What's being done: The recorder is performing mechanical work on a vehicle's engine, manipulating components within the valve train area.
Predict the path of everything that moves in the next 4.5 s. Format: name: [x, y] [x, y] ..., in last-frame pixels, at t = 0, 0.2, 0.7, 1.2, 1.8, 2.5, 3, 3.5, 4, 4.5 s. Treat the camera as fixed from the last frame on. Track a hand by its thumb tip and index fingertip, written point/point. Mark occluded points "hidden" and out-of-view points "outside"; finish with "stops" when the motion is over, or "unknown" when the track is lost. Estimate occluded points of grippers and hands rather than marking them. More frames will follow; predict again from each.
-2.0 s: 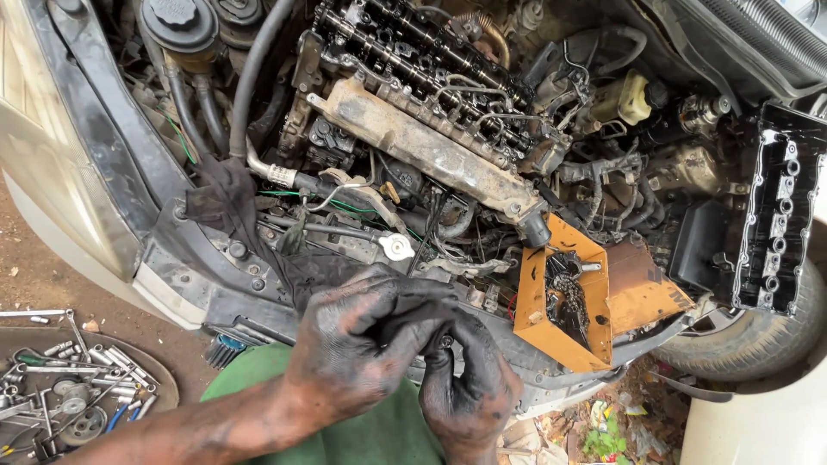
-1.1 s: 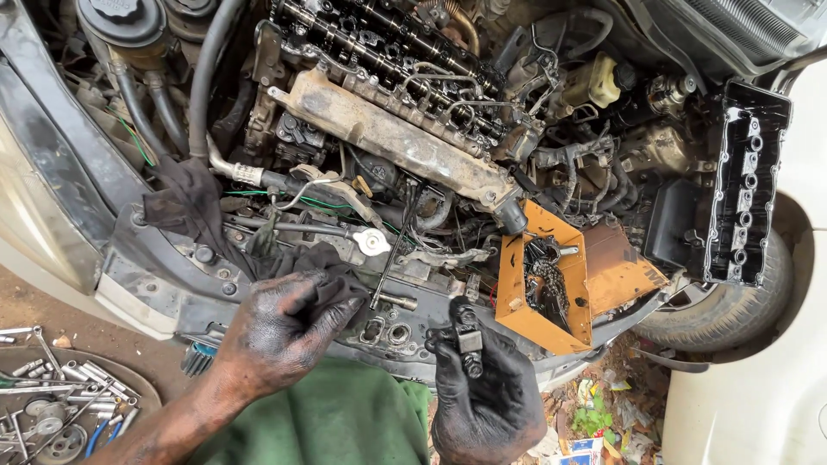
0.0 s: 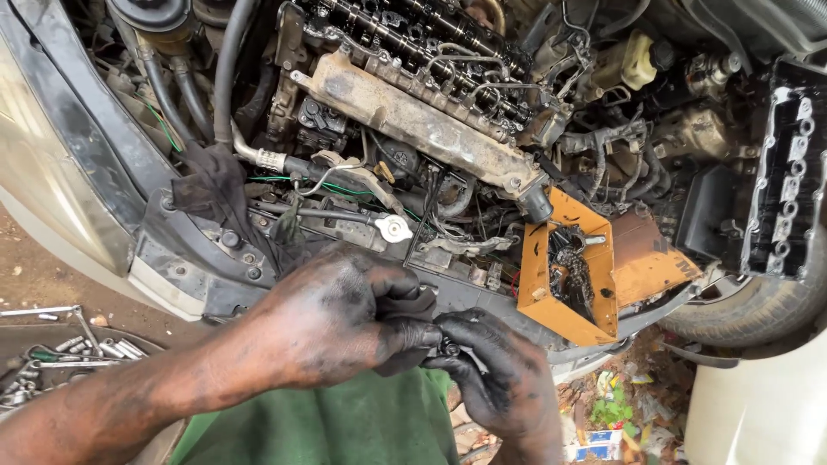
dark cloth rag: [407, 316] [392, 342] [390, 369] [364, 309] [345, 302] [327, 291] [328, 285] [306, 269] [288, 279] [313, 271]
oily camshaft bearing cap: [446, 347] [443, 373] [455, 399] [447, 360] [475, 333] [476, 322] [503, 284] [592, 247] [554, 222] hidden
left hand: [427, 346]/[418, 315] [417, 366]/[421, 344] [417, 398]/[425, 367] [388, 344]/[398, 323] [367, 325]/[388, 306] [362, 323]/[376, 303] [306, 304]/[319, 277] [259, 249]/[268, 235] [226, 258]/[247, 248] [271, 246]/[277, 230]
right hand: [445, 359]/[448, 323] [456, 376]/[449, 342] [476, 405]/[455, 374] [436, 388]/[448, 344] [453, 347]/[487, 322] [458, 334]/[488, 312] [501, 303]/[512, 281] [589, 243]/[593, 243] [557, 222]/[572, 219] [568, 230]/[574, 219]

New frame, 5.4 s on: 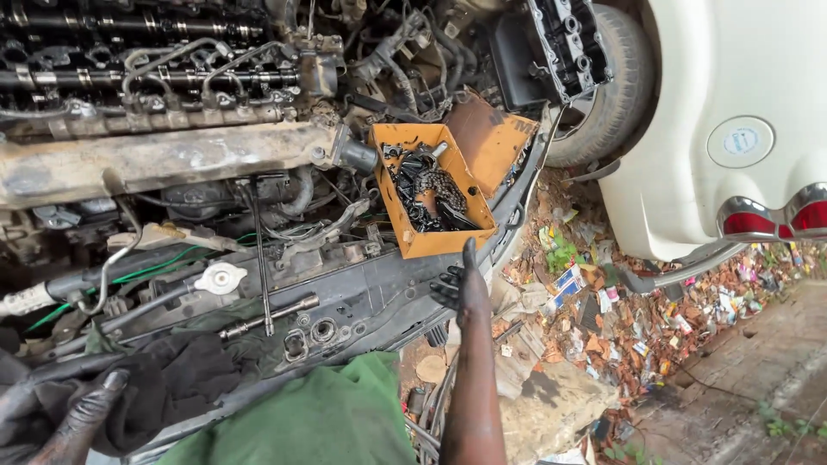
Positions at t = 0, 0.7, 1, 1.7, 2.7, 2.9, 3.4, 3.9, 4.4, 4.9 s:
dark cloth rag: [168, 385] [175, 381] [172, 371] [188, 381] [183, 373] [185, 365] [173, 364] [145, 349] hidden hidden
orange cardboard parts box: [430, 189] [429, 177] [440, 204] [424, 249] [457, 229] stops
T-handle socket wrench: [260, 253] [260, 253] [260, 253] [260, 253] [265, 230] [272, 222] [299, 234] [150, 181] outside outside
left hand: [109, 384]/[110, 373] [112, 375]/[108, 363] [120, 373]/[114, 360] [145, 382]/[137, 381] [178, 363]/[151, 313] [183, 356]/[158, 309] [180, 319]/[152, 283] [139, 182]/[166, 172] outside outside
right hand: [476, 244]/[448, 269] [480, 219]/[447, 229] [485, 266]/[449, 277] [398, 303]/[352, 307] [265, 286]/[308, 270] [271, 290]/[309, 274] [330, 290]/[328, 303] [252, 275]/[254, 259] [177, 6]/outside [189, 26]/[207, 33]

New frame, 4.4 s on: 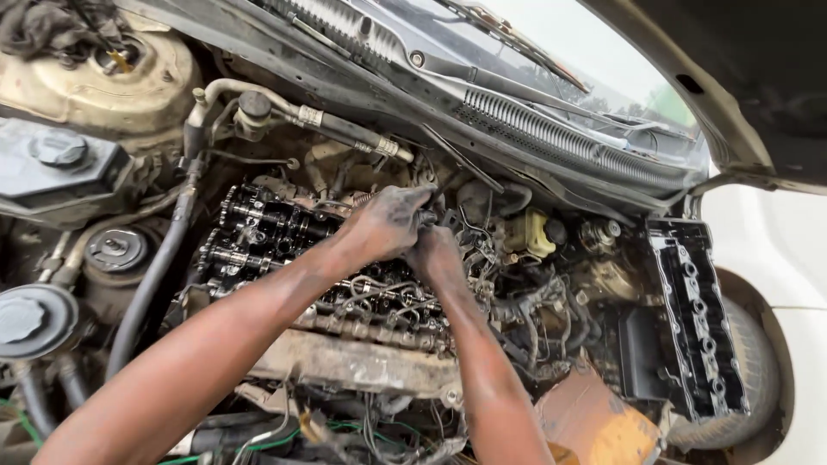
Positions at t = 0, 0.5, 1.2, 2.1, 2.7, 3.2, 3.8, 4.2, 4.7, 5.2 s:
T-handle socket wrench: [443, 187] [445, 191] [442, 192] [452, 197] [451, 194] [448, 193] [449, 197] [441, 187] [440, 209] [431, 196]
left hand: [407, 226]/[426, 187] [405, 226]/[432, 194] [432, 225]/[426, 200] [453, 222]/[467, 209] [452, 207]/[453, 203] [453, 211]/[463, 198] [450, 216]/[456, 207] [445, 211]/[450, 206] [397, 233]/[411, 232] [396, 223]/[401, 229]
right hand: [404, 246]/[407, 242] [395, 246]/[404, 253] [439, 176]/[454, 140] [481, 172]/[453, 161] [485, 160]/[478, 172] [480, 162]/[470, 162] [478, 164]/[467, 169] [485, 157]/[494, 149] [473, 169]/[474, 161] [461, 154]/[471, 137]

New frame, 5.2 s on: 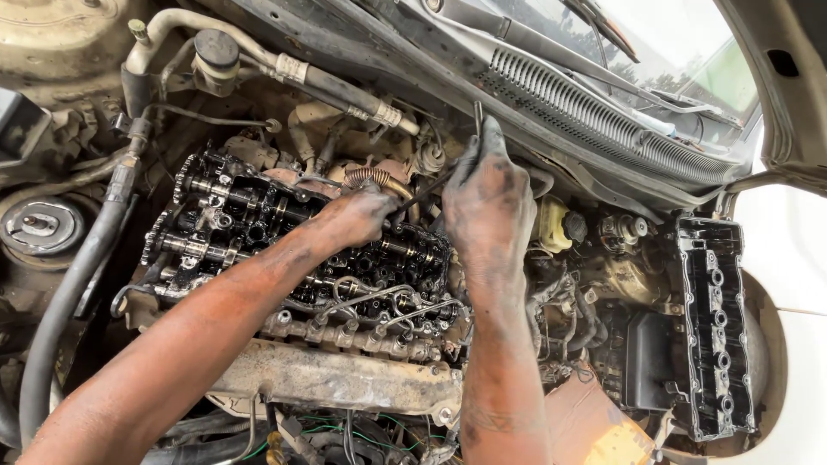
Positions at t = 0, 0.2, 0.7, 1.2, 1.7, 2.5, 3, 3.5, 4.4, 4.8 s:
T-handle socket wrench: [430, 189] [420, 191] [457, 185] [453, 170] [460, 185] [458, 166] [460, 183] [463, 170] [465, 168] [469, 175]
left hand: [384, 210]/[390, 216] [402, 204]/[412, 194] [462, 190]/[472, 176] [464, 175]/[467, 168] [464, 184]/[473, 180] [459, 183]/[465, 179] [455, 187]/[463, 187] [453, 183]/[462, 181] [454, 194]/[463, 196] [453, 195]/[466, 198]
right hand: [475, 146]/[487, 123] [477, 147]/[472, 112] [503, 160]/[488, 132] [514, 134]/[488, 172] [508, 138]/[476, 167] [511, 138]/[491, 147] [520, 134]/[494, 134] [515, 134]/[492, 155] [528, 153]/[498, 130] [530, 150]/[550, 102]

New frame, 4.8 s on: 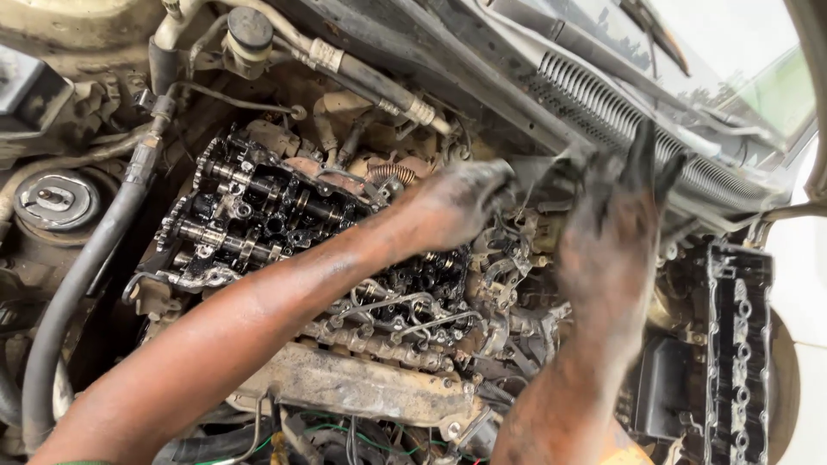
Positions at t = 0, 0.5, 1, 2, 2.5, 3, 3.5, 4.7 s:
T-handle socket wrench: [512, 181] [510, 173] [481, 169] [441, 135] [448, 122] [448, 129] stops
left hand: [489, 199]/[502, 204] [489, 191]/[497, 199] [481, 199]/[476, 174] [406, 196]/[416, 150] [407, 197]/[413, 146] [403, 197]/[413, 149] [401, 189]/[415, 151] [405, 181]/[419, 156]
right hand: [592, 162]/[611, 112] [602, 168]/[602, 127] [396, 249]/[410, 242] [390, 256]/[412, 237] [403, 243]/[415, 238] [395, 247]/[414, 254] [401, 255]/[415, 251] [406, 243]/[423, 223]

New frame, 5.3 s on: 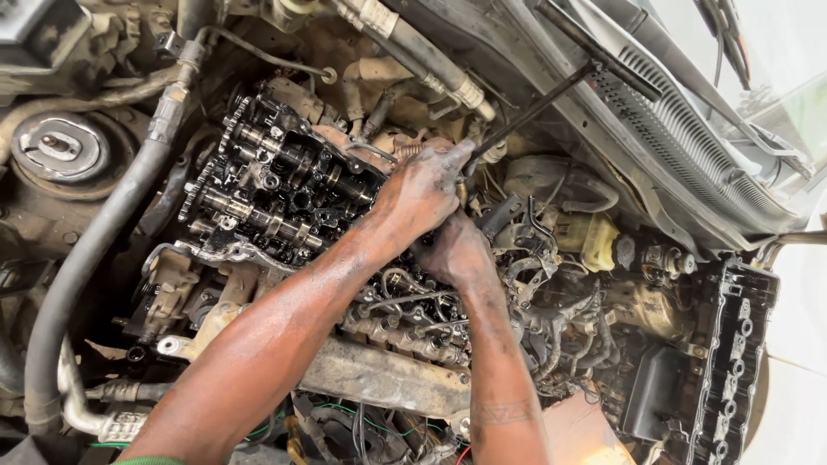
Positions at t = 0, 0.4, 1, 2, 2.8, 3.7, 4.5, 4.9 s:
T-handle socket wrench: [518, 123] [518, 123] [523, 129] hidden [535, 243] [575, 251] [589, 235] [593, 239]
oily camshaft bearing cap: [426, 242] [435, 239] [458, 240] [544, 460] hidden hidden hidden hidden
left hand: [455, 170]/[471, 152] [453, 177]/[471, 144] [452, 186]/[472, 145] [460, 194]/[461, 187] [472, 246]/[513, 233] [525, 254]/[546, 234] [527, 245]/[547, 221] [543, 255]/[558, 228]
right hand: [422, 241]/[439, 218] [428, 241]/[431, 226] [448, 255]/[462, 232] [532, 464]/[550, 456] [648, 352]/[691, 332] [632, 219]/[606, 212] [658, 254]/[691, 219] [694, 235]/[644, 239]

